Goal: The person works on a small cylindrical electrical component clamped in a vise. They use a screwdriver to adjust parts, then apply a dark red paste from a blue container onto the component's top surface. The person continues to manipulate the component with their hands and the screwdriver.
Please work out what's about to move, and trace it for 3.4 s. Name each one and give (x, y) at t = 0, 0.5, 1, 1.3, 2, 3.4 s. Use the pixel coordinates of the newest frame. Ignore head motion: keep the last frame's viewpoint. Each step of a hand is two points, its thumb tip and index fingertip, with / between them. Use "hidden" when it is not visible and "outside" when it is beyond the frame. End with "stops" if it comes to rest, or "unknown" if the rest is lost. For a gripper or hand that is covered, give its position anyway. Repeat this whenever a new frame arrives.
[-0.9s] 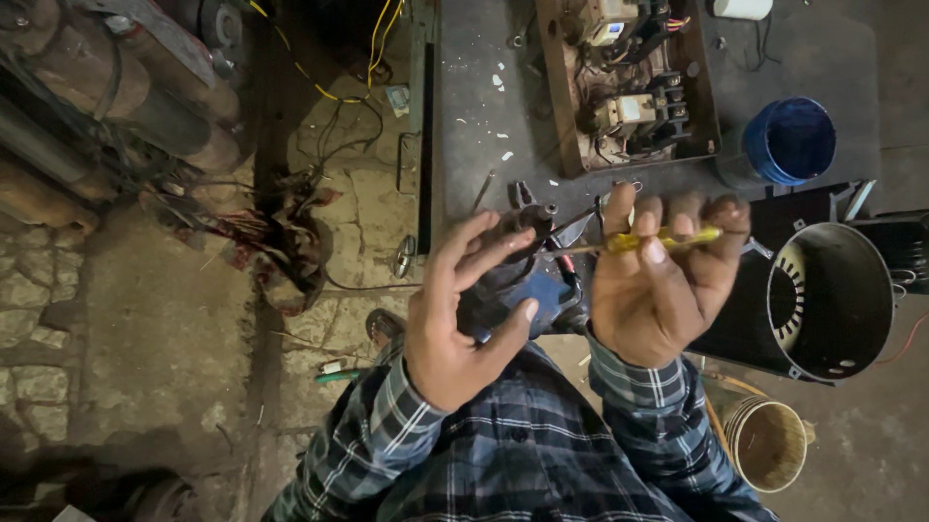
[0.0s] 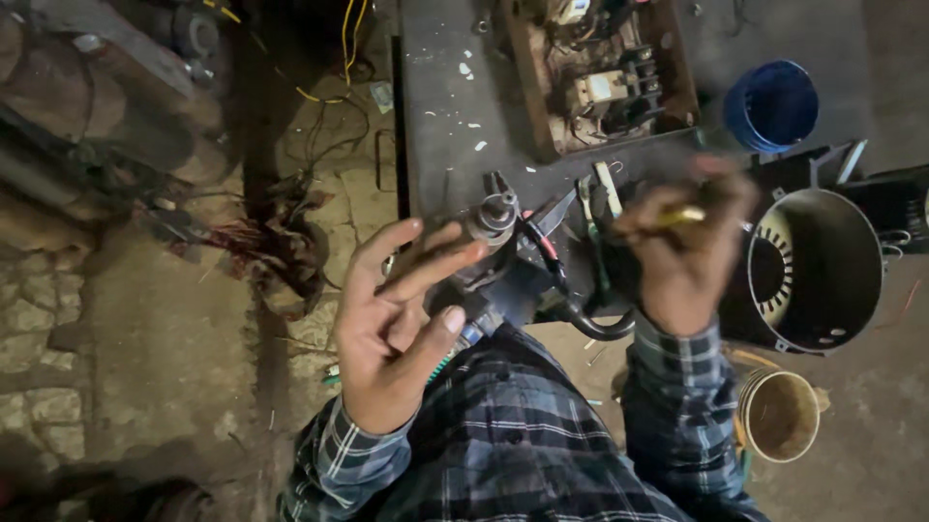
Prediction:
yellow-handled screwdriver: (675, 218) (580, 214) (588, 200) stops
left hand: (457, 311)/(415, 225) (476, 324)/(445, 246) (491, 385)/(479, 241) (503, 404)/(478, 254) (518, 278)/(481, 196) (507, 272)/(489, 192)
right hand: (642, 230)/(700, 165) (607, 271)/(611, 189) (570, 363)/(594, 278) (528, 383)/(542, 294) (575, 259)/(543, 195) (608, 329)/(593, 282)

